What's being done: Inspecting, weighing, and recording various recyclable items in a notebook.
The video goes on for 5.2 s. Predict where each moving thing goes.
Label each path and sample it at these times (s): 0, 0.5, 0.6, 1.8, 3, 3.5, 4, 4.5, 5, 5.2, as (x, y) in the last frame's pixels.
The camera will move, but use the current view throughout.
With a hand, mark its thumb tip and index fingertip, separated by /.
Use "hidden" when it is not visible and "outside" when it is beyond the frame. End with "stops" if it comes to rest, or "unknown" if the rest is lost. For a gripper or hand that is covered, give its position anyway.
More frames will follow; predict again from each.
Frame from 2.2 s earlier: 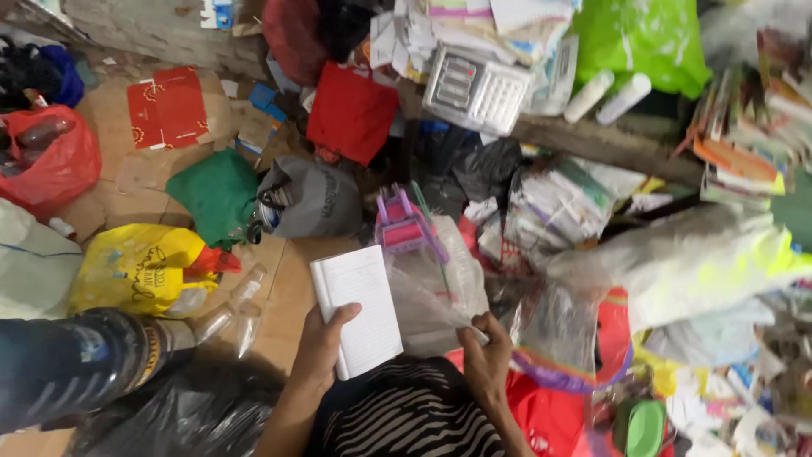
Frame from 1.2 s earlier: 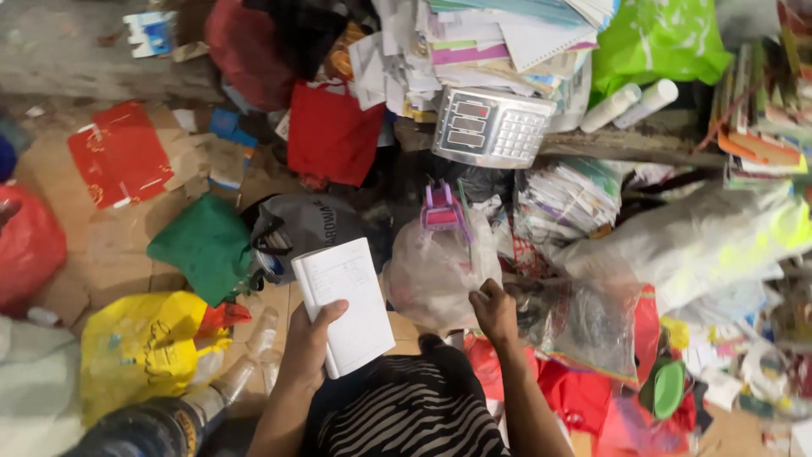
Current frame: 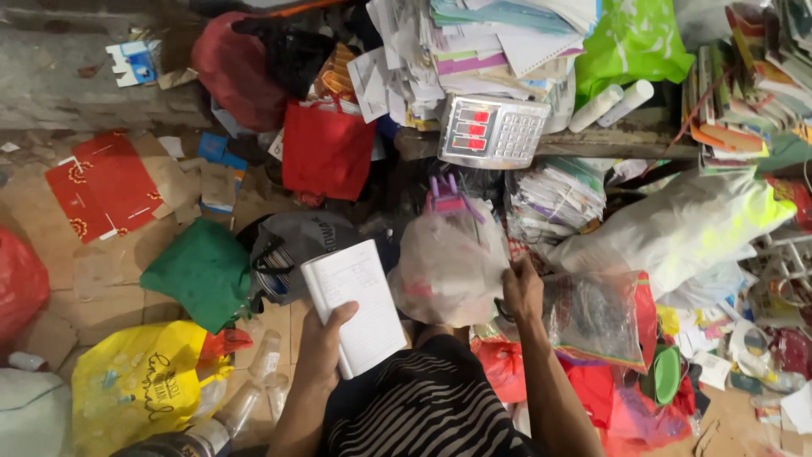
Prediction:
white lined notebook: (354, 308) (339, 305) (338, 306) (368, 289) (374, 314) (436, 299) (514, 334) (525, 300) (561, 314) (569, 327)
blue pencil: hidden hidden hidden hidden (476, 267) (555, 286) (597, 337) (612, 350) (642, 395) (647, 406)
translucent plastic bag with purple and pink toy: (452, 260) (456, 246) (455, 248) (456, 235) stops
left hand: (352, 305)/(351, 291) (336, 303)/(337, 289) (336, 301)/(338, 287) (366, 285)/(370, 273) (369, 312)/(373, 299) (428, 298)/(429, 284) (511, 331)/(523, 320) (512, 296)/(515, 268) (542, 317)/(552, 281) (549, 332)/(553, 283)
right hand: (506, 266)/(511, 266) (463, 285)/(472, 280) (460, 274)/(468, 271) (472, 262)/(476, 252) (466, 268)/(466, 275) (551, 277)/(536, 266) (591, 312)/(570, 308) (557, 303)/(555, 298) (581, 336)/(599, 333) (585, 348)/(607, 343)

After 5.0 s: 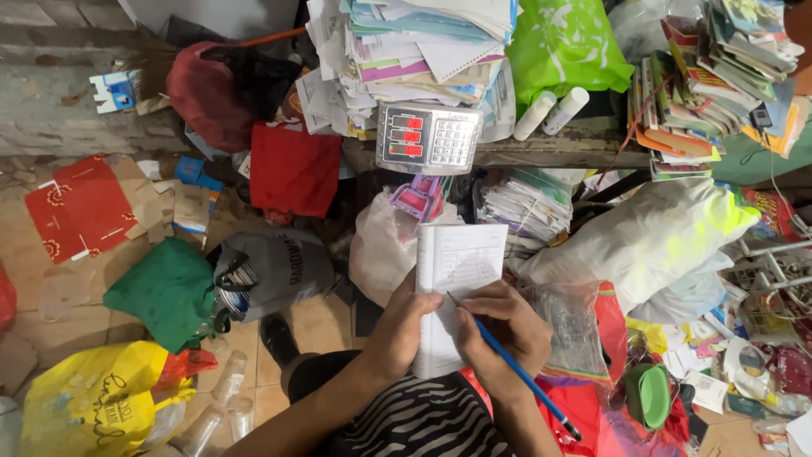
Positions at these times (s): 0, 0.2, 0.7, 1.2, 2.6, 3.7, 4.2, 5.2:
white lined notebook: (457, 297) (459, 307) (451, 314) (446, 313) (445, 314) (446, 316) (447, 320) (436, 318)
blue pencil: (514, 366) (514, 375) (504, 375) (499, 372) (498, 377) (502, 379) (504, 382) (508, 381)
left hand: (432, 297)/(453, 268) (434, 310)/(449, 267) (427, 317)/(439, 275) (424, 315)/(434, 273) (422, 314)/(434, 277) (423, 318)/(433, 279) (424, 322)/(435, 280) (430, 322)/(434, 284)
right hand: (461, 311)/(473, 305) (460, 321)/(477, 313) (450, 327)/(465, 324) (443, 323)/(456, 320) (446, 324)/(462, 325) (452, 325)/(466, 328) (454, 326)/(467, 329) (466, 328)/(480, 326)

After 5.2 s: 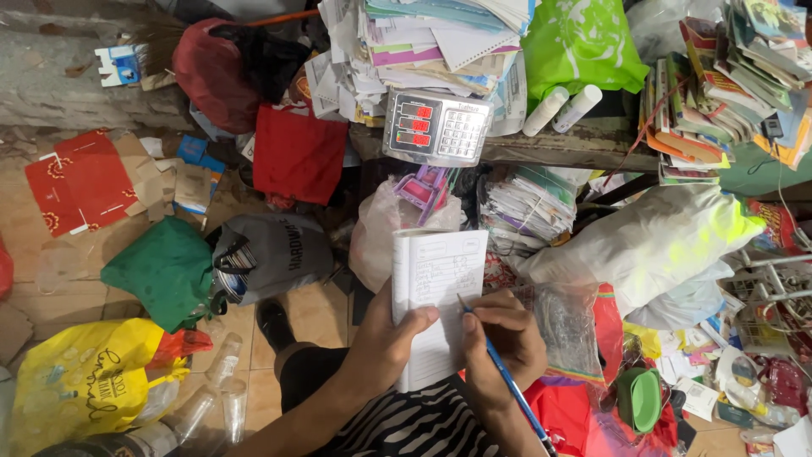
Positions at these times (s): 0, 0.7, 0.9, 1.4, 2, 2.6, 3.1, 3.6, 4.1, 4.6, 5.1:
white lined notebook: (435, 308) (384, 293) (386, 292) (387, 270) (365, 223) (336, 219) (312, 217) (301, 216) stops
blue pencil: (506, 374) (531, 292) (510, 304) (450, 318) (411, 277) (369, 263) (356, 274) (335, 271) (335, 269) (328, 270) (329, 273)
left hand: (430, 312)/(434, 274) (375, 294)/(381, 273) (379, 294)/(385, 269) (378, 272)/(386, 248) (353, 219)/(372, 203) (324, 216)/(343, 200) (298, 213)/(323, 199) (286, 211)/(314, 200) stops
right hand: (465, 320)/(480, 318) (524, 271)/(523, 242) (507, 286)/(489, 271) (423, 276)/(431, 266) (392, 236)/(404, 235) (355, 223)/(364, 224) (341, 235)/(351, 235) (325, 230)/(333, 231) (325, 228)/(333, 228) (321, 227)/(328, 230) (325, 227)/(333, 233)

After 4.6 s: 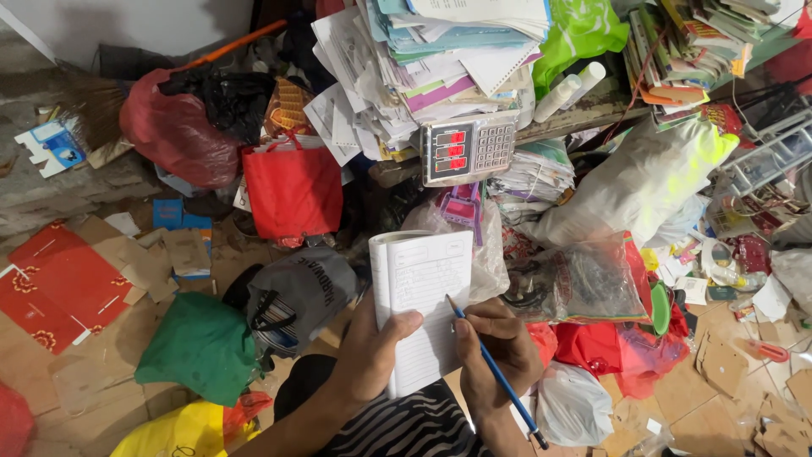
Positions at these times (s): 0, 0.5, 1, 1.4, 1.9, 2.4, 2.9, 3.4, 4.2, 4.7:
white lined notebook: (421, 312) (425, 312) (425, 315) (425, 316) (430, 319) (435, 318) (419, 313) (378, 332) (359, 340) (426, 320)
blue pencil: (496, 371) (502, 376) (507, 376) (507, 376) (512, 382) (521, 385) hidden hidden hidden hidden
translucent plastic bag with purple and pink toy: (472, 236) (472, 236) (472, 236) (472, 236) (472, 236) (472, 236) (472, 236) (472, 236) (440, 289) (496, 379)
left hand: (412, 317)/(417, 284) (415, 317)/(421, 287) (414, 320)/(420, 288) (416, 322)/(424, 288) (420, 323)/(428, 285) (427, 323)/(436, 284) (406, 310)/(418, 289) (365, 334)/(377, 320) (344, 344)/(355, 324) (422, 314)/(423, 305)
right hand: (461, 324)/(471, 326) (469, 325)/(481, 330) (474, 326)/(484, 333) (476, 325)/(486, 330) (482, 328)/(491, 336) (492, 331)/(499, 337) (479, 306)/(469, 307) (441, 281)/(441, 267) (455, 321)/(462, 328) (493, 435)/(493, 444)

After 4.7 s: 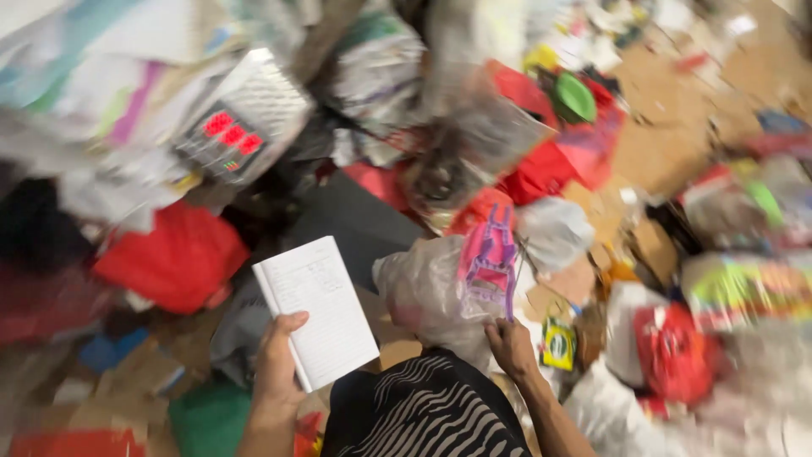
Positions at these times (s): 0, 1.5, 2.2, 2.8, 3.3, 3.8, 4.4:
white lined notebook: (316, 312) (646, 165) (725, 188) (744, 202) (737, 210) (715, 208) (680, 168)
translucent plastic bag with purple and pink toy: (447, 289) (747, 288) outside (710, 352) (709, 352) (764, 355) (764, 355)
left hand: (298, 317)/(312, 296) (653, 154)/(642, 159) (734, 181)/(722, 181) (756, 196)/(739, 194) (748, 204)/(733, 199) (723, 200)/(711, 197) (688, 159)/(675, 155)
right hand: (485, 326)/(492, 331) (711, 336)/(686, 337) outside (713, 373)/(705, 375) (714, 375)/(714, 383) (758, 376)/(783, 386) (740, 290)/(759, 294)

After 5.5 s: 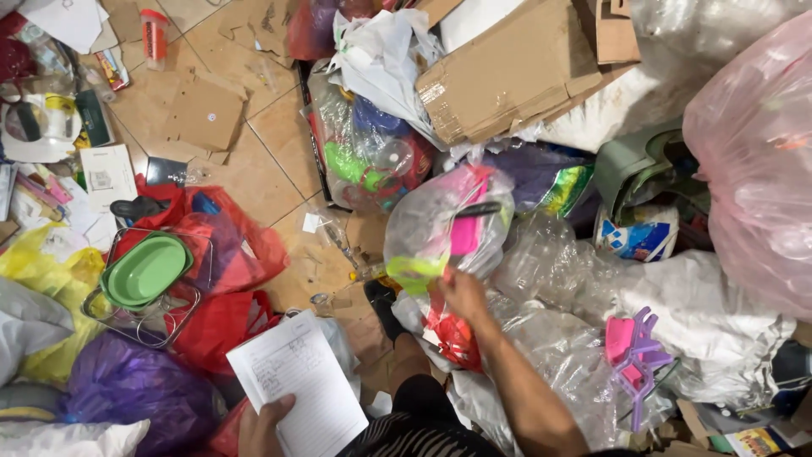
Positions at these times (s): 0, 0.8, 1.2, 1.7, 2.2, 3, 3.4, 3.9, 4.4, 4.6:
white lined notebook: (299, 387) outside outside outside outside outside outside outside outside outside
striped clear plastic bag with black pan and pink items: (448, 226) (311, 417) outside outside outside outside outside outside outside outside
left hand: (285, 399)/(289, 373) outside outside outside outside outside outside outside outside outside
right hand: (438, 278)/(440, 273) outside outside outside outside outside outside outside outside outside

